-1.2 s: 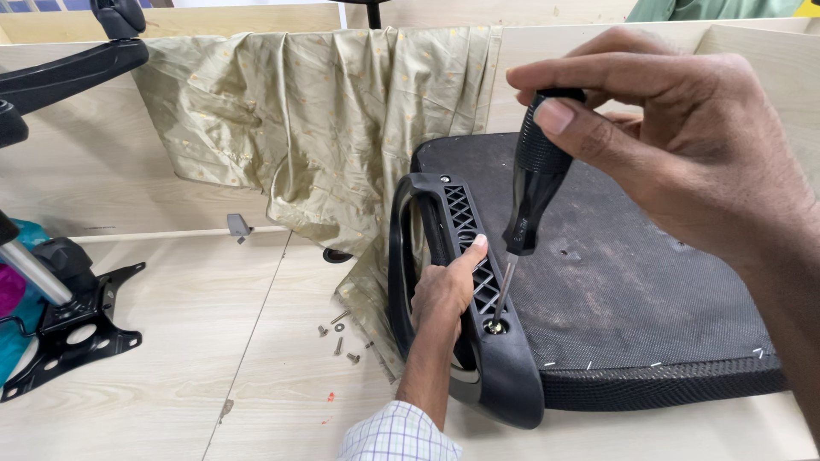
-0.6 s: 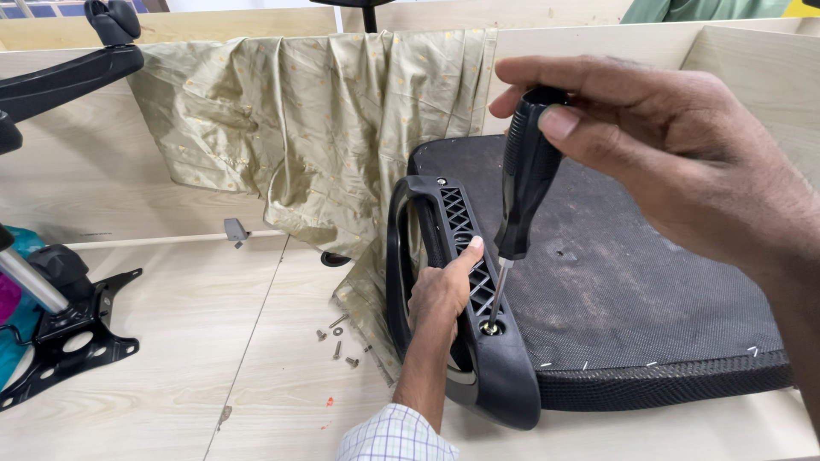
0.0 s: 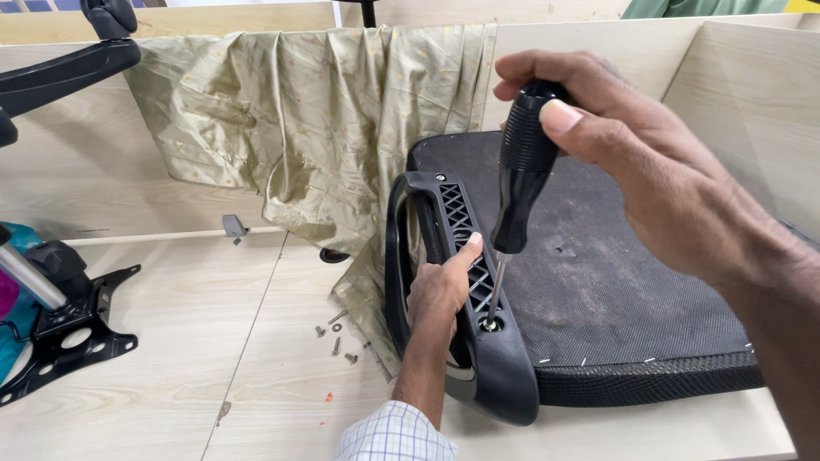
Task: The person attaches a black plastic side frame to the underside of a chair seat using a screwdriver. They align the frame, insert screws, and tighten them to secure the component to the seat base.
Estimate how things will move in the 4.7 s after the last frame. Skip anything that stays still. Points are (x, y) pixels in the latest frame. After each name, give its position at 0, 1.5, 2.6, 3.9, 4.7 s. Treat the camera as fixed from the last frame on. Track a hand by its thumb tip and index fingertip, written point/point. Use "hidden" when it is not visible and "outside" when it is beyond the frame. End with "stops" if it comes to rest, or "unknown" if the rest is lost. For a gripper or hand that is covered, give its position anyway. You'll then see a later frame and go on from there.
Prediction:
right hand: (550, 126)/(510, 76) (500, 157)/(512, 97) (508, 153)/(499, 119) (499, 163)/(489, 110) (529, 129)/(503, 99)

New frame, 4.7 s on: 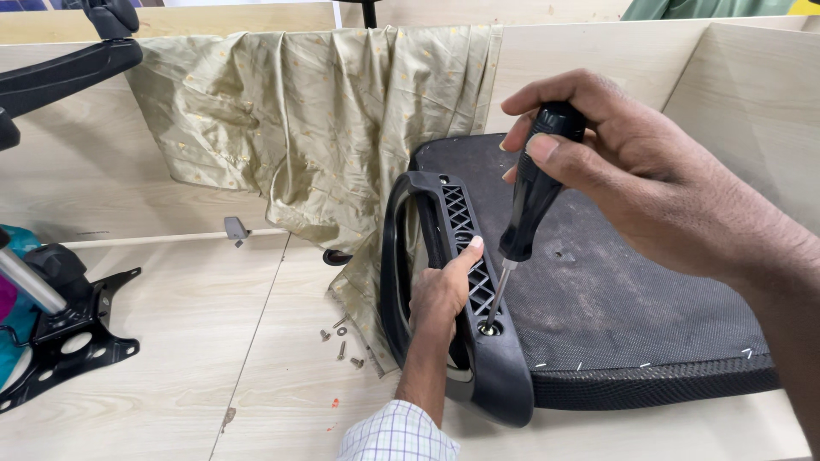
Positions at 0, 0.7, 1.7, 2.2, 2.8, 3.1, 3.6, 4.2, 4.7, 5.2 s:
black-handled screwdriver: (527, 214) (547, 218) (527, 221) (534, 235) (548, 232) (539, 243) (535, 256) (571, 241) (563, 232) (560, 236)
metal armrest screw: (488, 330) (521, 329) (504, 334) (513, 352) (539, 364) (539, 377) (539, 386) (529, 370) (520, 361) (524, 364)
left hand: (478, 240)/(452, 281) (470, 216)/(438, 260) (465, 215)/(438, 257) (475, 235)/(444, 279) (487, 250)/(455, 290) (484, 253)/(460, 293) (481, 253)/(456, 295) (480, 253)/(458, 295) (479, 251)/(453, 293) (477, 252)/(450, 290)
right hand: (541, 142)/(513, 110) (550, 172)/(519, 119) (529, 100)/(523, 134) (533, 110)/(555, 155) (534, 68)/(539, 137) (546, 60)/(509, 128) (560, 182)/(489, 136) (533, 193)/(567, 105) (559, 175)/(567, 123) (568, 168)/(563, 129)

